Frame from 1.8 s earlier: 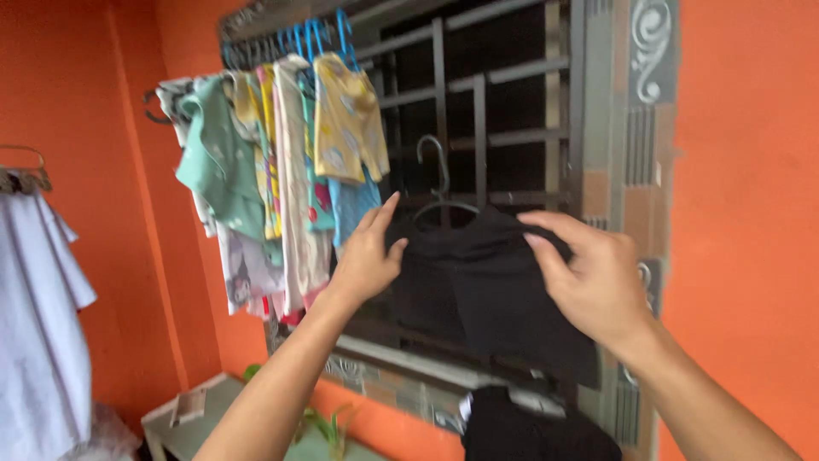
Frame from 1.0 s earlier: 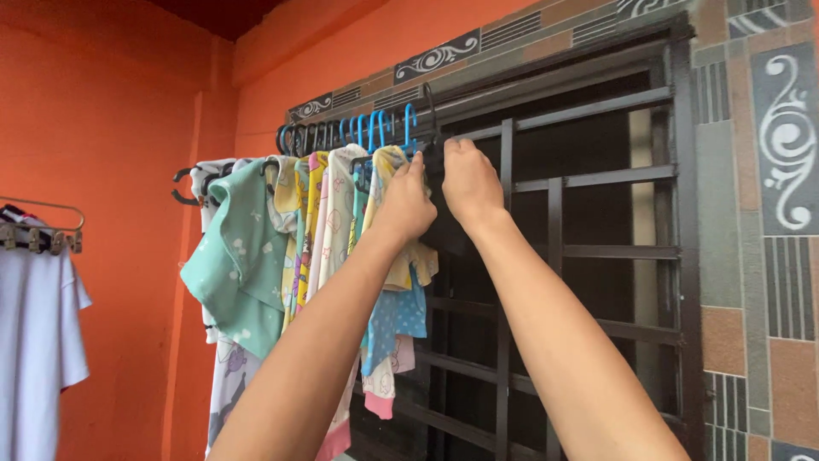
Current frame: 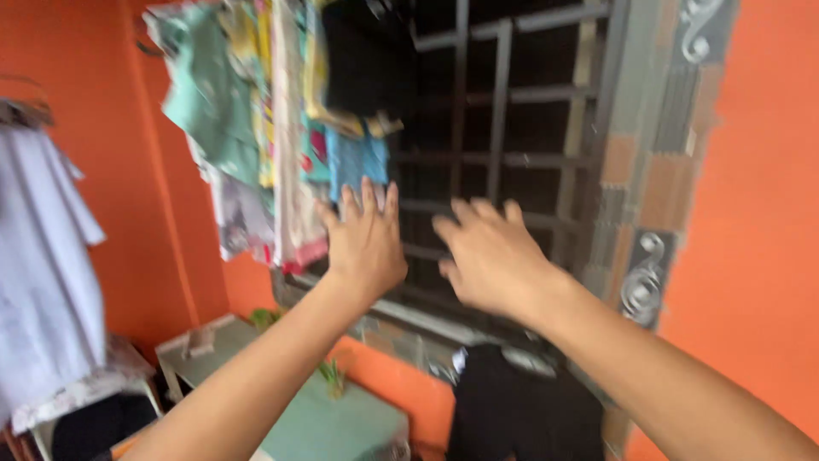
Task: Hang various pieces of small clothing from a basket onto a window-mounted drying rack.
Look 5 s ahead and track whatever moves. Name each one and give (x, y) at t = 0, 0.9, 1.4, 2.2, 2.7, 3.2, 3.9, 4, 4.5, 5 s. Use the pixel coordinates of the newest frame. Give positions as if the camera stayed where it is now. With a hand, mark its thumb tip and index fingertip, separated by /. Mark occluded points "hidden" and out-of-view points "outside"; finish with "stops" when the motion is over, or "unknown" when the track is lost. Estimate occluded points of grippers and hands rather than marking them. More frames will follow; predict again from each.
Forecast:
left hand: (395, 249)/(383, 182) outside outside outside outside outside outside outside outside outside
right hand: (447, 270)/(443, 223) outside outside outside outside outside outside outside outside outside

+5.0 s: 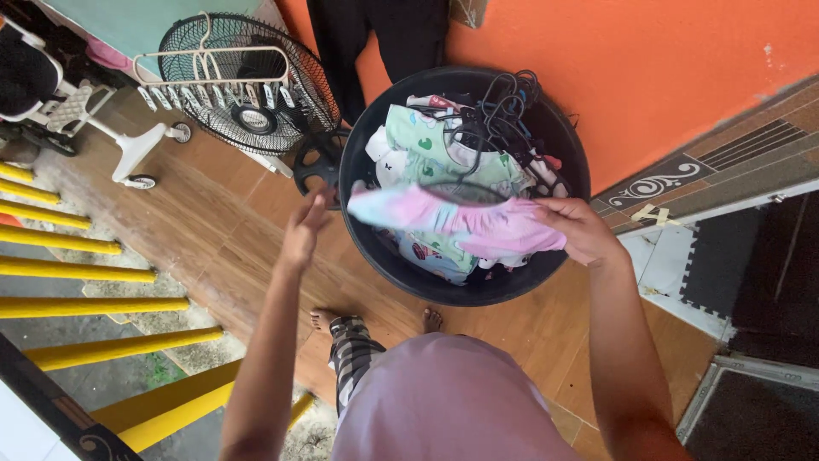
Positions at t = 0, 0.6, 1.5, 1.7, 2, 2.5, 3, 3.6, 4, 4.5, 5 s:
pink and blue tie-dye shorts on a hanger: (461, 220) (443, 246) (419, 241) (418, 242) (418, 241) (390, 236) (304, 208) (60, 101) outside hidden hidden
left hand: (313, 195)/(321, 186) (373, 243)/(392, 229) (335, 233)/(351, 231) (335, 234)/(351, 234) (334, 234)/(351, 233) (313, 227)/(331, 222) (218, 191)/(249, 179) outside/(16, 50) outside unknown
right hand: (539, 215)/(524, 205) (537, 224)/(516, 209) (567, 235)/(481, 212) (567, 235)/(480, 213) (568, 233)/(482, 212) (509, 236)/(502, 238) (431, 118)/(407, 111) (225, 55)/(212, 27) outside unknown

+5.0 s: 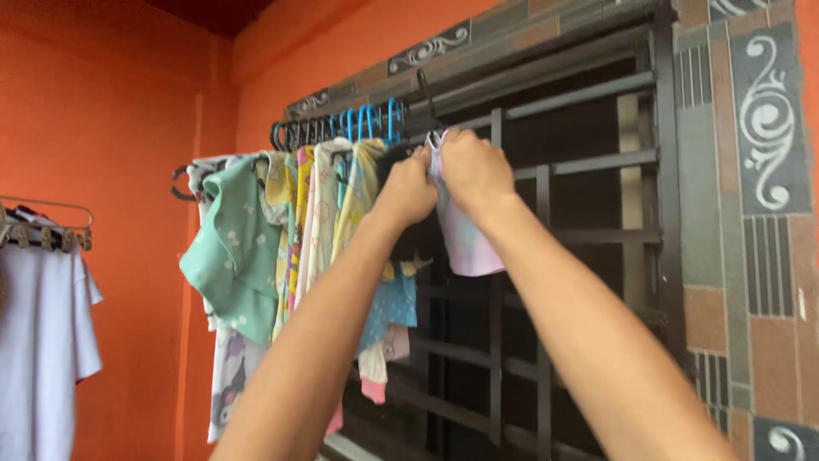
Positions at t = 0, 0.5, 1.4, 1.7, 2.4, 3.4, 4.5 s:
pink and blue tie-dye shorts on a hanger: (463, 224) (456, 241) (443, 223) hidden hidden hidden hidden
left hand: (428, 174)/(432, 147) (432, 180)/(428, 154) outside/(441, 436) outside unknown
right hand: (451, 150)/(457, 144) (436, 162)/(439, 161) outside outside unknown

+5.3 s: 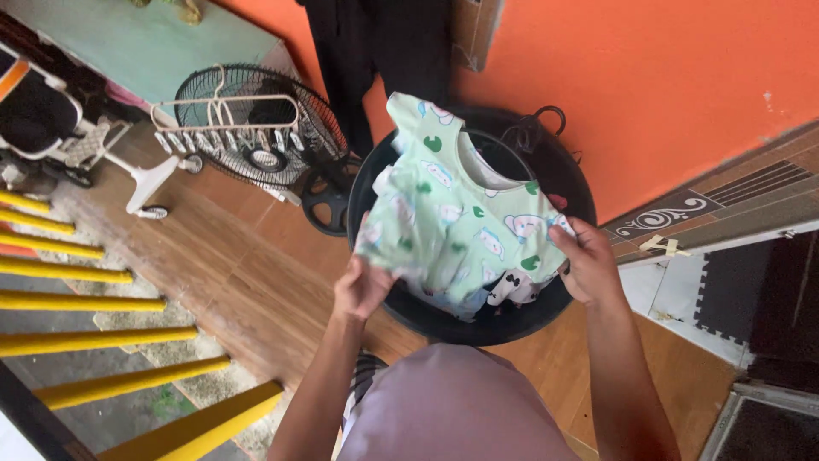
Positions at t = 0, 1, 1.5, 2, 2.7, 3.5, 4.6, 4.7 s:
mint green printed shirt on a hanger: (454, 224) (446, 225) (432, 232) (429, 236) (444, 228) (425, 265) (396, 241) (396, 242)
left hand: (347, 269)/(374, 226) (353, 243)/(378, 230) (354, 283)/(369, 251) (352, 285)/(364, 258) (324, 242)/(314, 188) (364, 236)/(397, 211) (330, 214)/(341, 189) (331, 215)/(347, 188)
right hand: (555, 232)/(547, 227) (537, 235)/(528, 226) (529, 239)/(523, 238) (524, 240)/(517, 236) (515, 226)/(516, 218) (437, 231)/(395, 237) (501, 234)/(440, 256) (501, 234)/(441, 256)

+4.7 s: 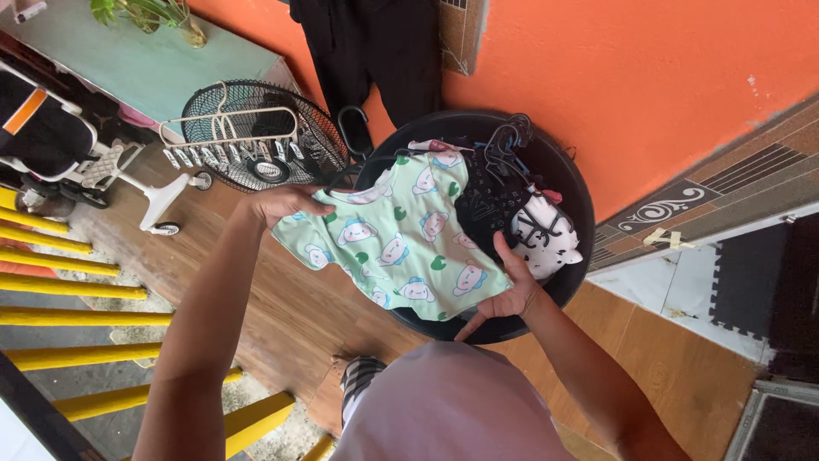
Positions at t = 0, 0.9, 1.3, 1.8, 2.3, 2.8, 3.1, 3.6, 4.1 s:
mint green printed shirt on a hanger: (399, 243) (392, 232) (398, 234) (392, 231) (270, 189) outside hidden hidden hidden
left hand: (334, 215)/(349, 190) (343, 228)/(362, 207) (328, 218)/(342, 216) (327, 212)/(339, 211) (239, 181)/(255, 171) outside unknown
right hand: (500, 231)/(441, 254) (451, 182)/(449, 178) (480, 183)/(478, 180) (471, 182)/(471, 165) (323, 155)/(280, 93) outside unknown

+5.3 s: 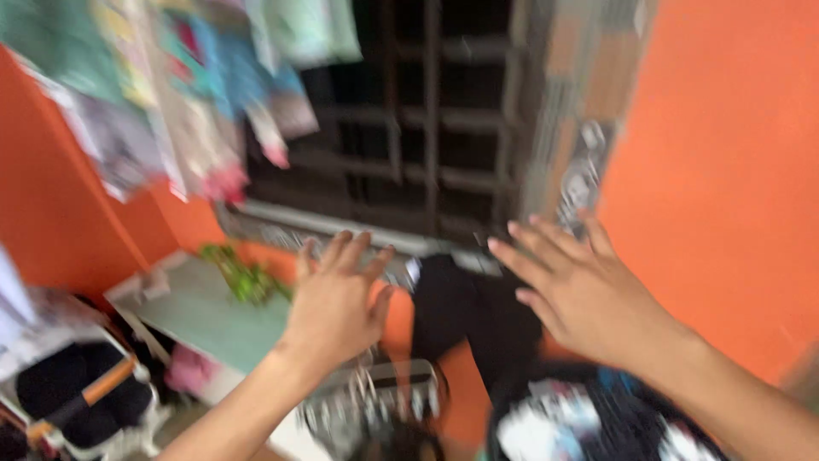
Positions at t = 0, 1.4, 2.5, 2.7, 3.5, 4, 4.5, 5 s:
black monogram tank top on a hanger: (627, 429) outside outside outside outside outside outside outside
left hand: (385, 294)/(386, 249) outside/(563, 456) outside outside outside outside outside/(537, 452) outside
right hand: (523, 296)/(495, 238) outside outside outside outside outside outside outside

